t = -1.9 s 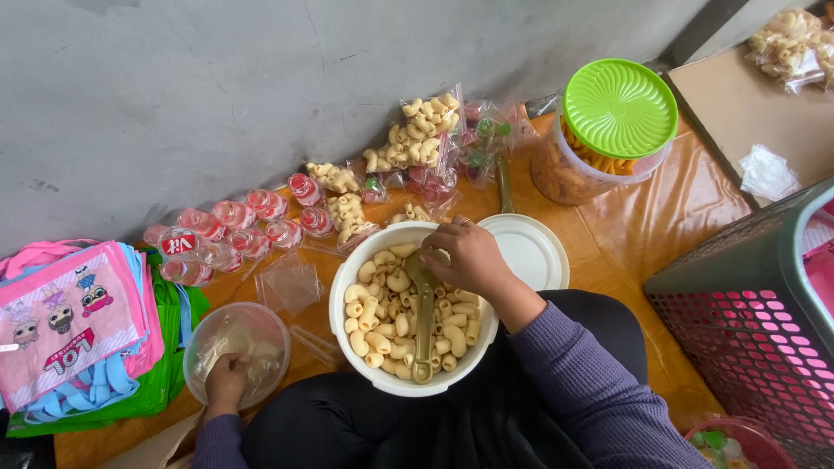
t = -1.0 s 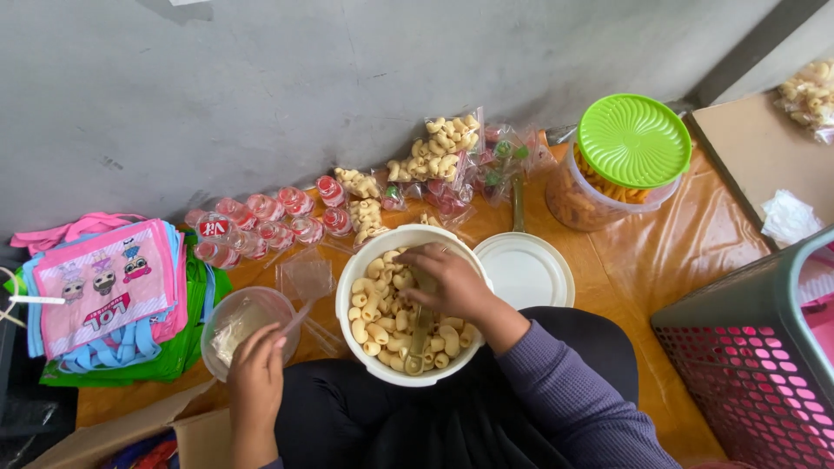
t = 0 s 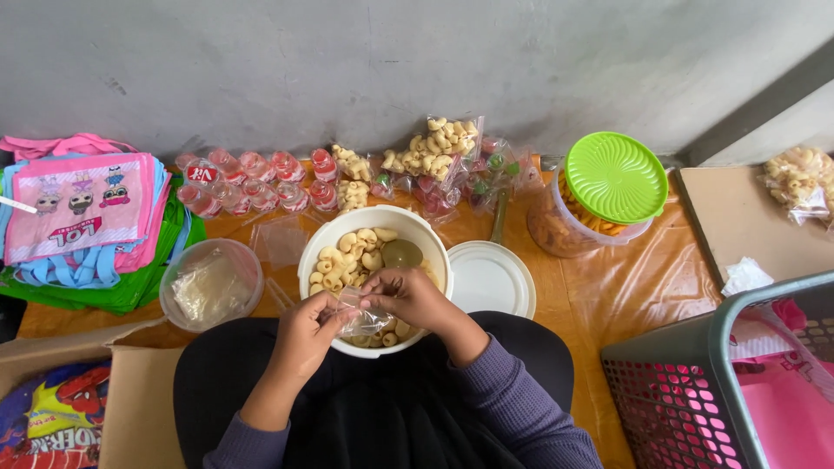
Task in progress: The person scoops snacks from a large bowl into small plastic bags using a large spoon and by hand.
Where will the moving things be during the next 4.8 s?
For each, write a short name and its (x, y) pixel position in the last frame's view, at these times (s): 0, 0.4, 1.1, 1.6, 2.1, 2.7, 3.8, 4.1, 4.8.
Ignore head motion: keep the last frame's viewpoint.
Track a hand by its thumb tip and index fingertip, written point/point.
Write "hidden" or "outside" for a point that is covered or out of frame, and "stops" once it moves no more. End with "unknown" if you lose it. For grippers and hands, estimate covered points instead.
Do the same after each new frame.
large olive-green spoon: (397, 264) (397, 264) (397, 264) (397, 264) (397, 264) (415, 248) (399, 245) (416, 242) (410, 250)
small clear zip bag: (361, 314) (364, 314) (354, 329) (362, 348) (320, 345) (330, 280) (324, 287) (327, 286) (339, 284)
left hand: (355, 313)/(347, 314) (353, 305)/(350, 306) (340, 295)/(352, 309) (377, 360)/(383, 316) (341, 362)/(345, 309) (349, 283)/(322, 247) (353, 293)/(314, 258) (354, 295)/(316, 257) (365, 295)/(329, 250)
right hand: (359, 305)/(362, 291) (362, 307)/(362, 291) (393, 295)/(377, 309) (367, 373)/(349, 372) (372, 319)/(357, 307) (415, 250)/(415, 245) (423, 241)/(415, 240) (453, 226)/(442, 227) (469, 280)/(452, 270)

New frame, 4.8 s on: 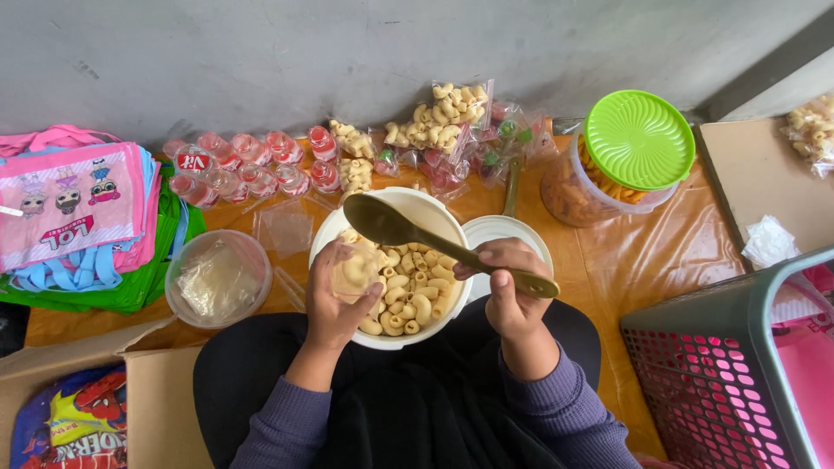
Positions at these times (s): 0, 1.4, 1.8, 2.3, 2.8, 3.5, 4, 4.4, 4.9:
large olive-green spoon: (437, 242) (431, 227) (433, 224) (413, 238) (429, 226) (422, 220) (435, 221) (434, 223) (431, 245)
small clear zip bag: (354, 275) (351, 271) (328, 279) (325, 280) (349, 274) (334, 277) (335, 277) (342, 276) (352, 278)
left hand: (383, 285)/(341, 239) (376, 287)/(335, 240) (335, 277)/(316, 248) (340, 286)/(315, 250) (376, 292)/(328, 239) (354, 282)/(326, 243) (359, 285)/(326, 244) (365, 285)/(329, 243) (381, 290)/(336, 240)
right hand: (503, 270)/(481, 259) (512, 240)/(492, 232) (467, 223)/(458, 221) (450, 219)/(439, 223) (496, 236)/(482, 230) (437, 227)/(431, 225) (465, 207)/(458, 208) (473, 206)/(465, 206) (498, 252)/(485, 250)

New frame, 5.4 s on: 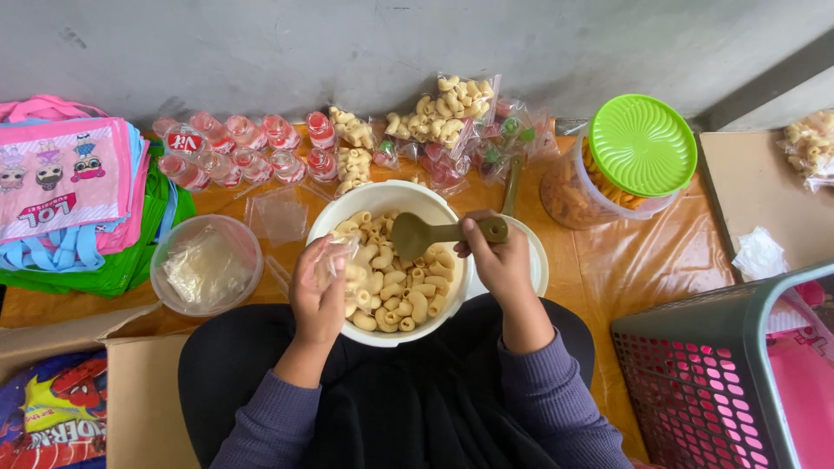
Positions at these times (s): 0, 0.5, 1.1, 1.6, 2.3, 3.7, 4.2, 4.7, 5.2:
large olive-green spoon: (444, 233) (432, 233) (440, 224) (427, 233) (420, 234) (432, 233) (443, 218) (426, 219) (417, 235)
left hand: (341, 265)/(326, 237) (358, 282)/(321, 234) (375, 290)/(325, 233) (338, 263)/(320, 240) (356, 279)/(310, 239) (357, 270)/(331, 236) (373, 285)/(328, 230) (356, 272)/(328, 233) (349, 268)/(333, 241)
right hand: (469, 221)/(461, 223) (471, 209)/(458, 215) (509, 240)/(491, 231) (443, 232)/(439, 231) (452, 218)/(446, 218) (464, 214)/(456, 218) (504, 227)/(489, 223) (446, 233)/(444, 228) (447, 223)/(440, 223)

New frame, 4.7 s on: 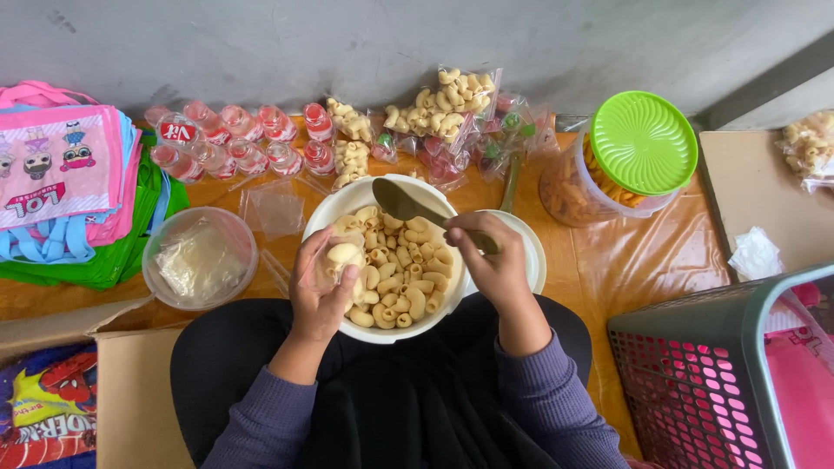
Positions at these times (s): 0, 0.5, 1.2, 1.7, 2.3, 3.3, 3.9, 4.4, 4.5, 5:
large olive-green spoon: (429, 215) (419, 231) (426, 241) (415, 235) (422, 233) (422, 216) (395, 240) (427, 227) (435, 223) (445, 216)
left hand: (356, 267)/(329, 227) (349, 263)/(334, 235) (376, 284)/(329, 229) (338, 257)/(334, 237) (353, 274)/(317, 233) (337, 254)/(335, 236) (349, 261)/(335, 237) (360, 270)/(331, 234) stops
right hand: (449, 229)/(447, 225) (449, 219)/(441, 219) (490, 275)/(472, 267) (432, 233)/(425, 233) (460, 216)/(450, 218) (441, 226)/(439, 219) (401, 259)/(391, 246) (465, 211)/(455, 212) (473, 207)/(463, 210) (494, 202)/(483, 204)

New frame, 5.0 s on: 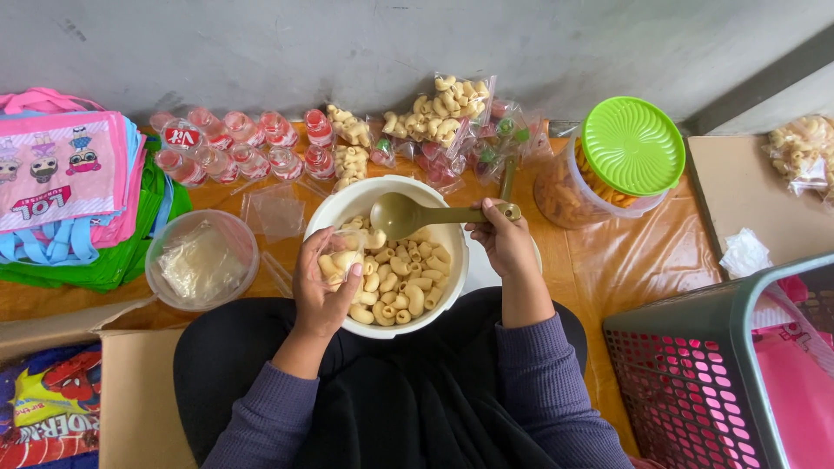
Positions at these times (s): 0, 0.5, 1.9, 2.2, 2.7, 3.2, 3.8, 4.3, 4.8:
large olive-green spoon: (440, 215) (425, 223) (438, 212) (438, 221) (399, 237) (443, 208) (423, 226) (391, 228) (391, 228)
small clear zip bag: (340, 262) (337, 262) (345, 254) (338, 263) (339, 266) (343, 255) (348, 255) (376, 267) (395, 272)
left hand: (358, 266)/(329, 227) (355, 268)/(324, 227) (370, 271)/(338, 227) (345, 255)/(330, 232) (354, 265)/(326, 233) (374, 273)/(331, 223) (377, 277)/(332, 223) (364, 326)/(362, 228) (412, 309)/(391, 253)
right hand: (487, 201)/(476, 204) (448, 221)/(441, 221) (507, 229)/(489, 226) (463, 223)/(455, 228) (430, 224)/(417, 229) (507, 214)/(488, 215) (438, 251)/(431, 245) (387, 282)/(382, 269) (419, 257)/(419, 242)

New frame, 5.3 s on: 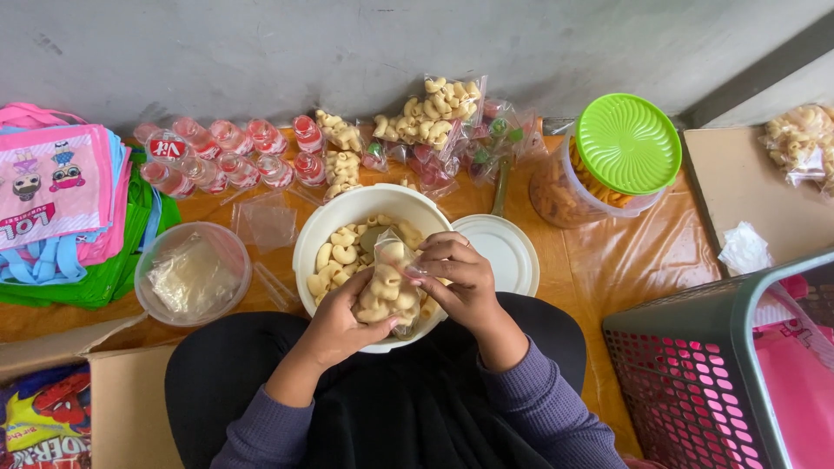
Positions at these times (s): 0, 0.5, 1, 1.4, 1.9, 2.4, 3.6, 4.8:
small clear zip bag: (387, 289) (386, 305) (389, 311) (376, 301) (375, 307) (377, 338) (377, 322) (373, 300)
left hand: (402, 321)/(390, 268) (407, 333)/(397, 267) (395, 316)/(401, 275) (369, 289)/(385, 266) (369, 267)/(380, 271) (371, 284)/(380, 276) (377, 282)/(383, 274) (363, 290)/(371, 278)
right hand: (408, 278)/(412, 271) (391, 290)/(403, 277) (401, 300)/(405, 268) (391, 289)/(376, 270) (390, 284)/(398, 277) (387, 308)/(376, 289) (410, 289)/(409, 268) (392, 288)/(390, 280)

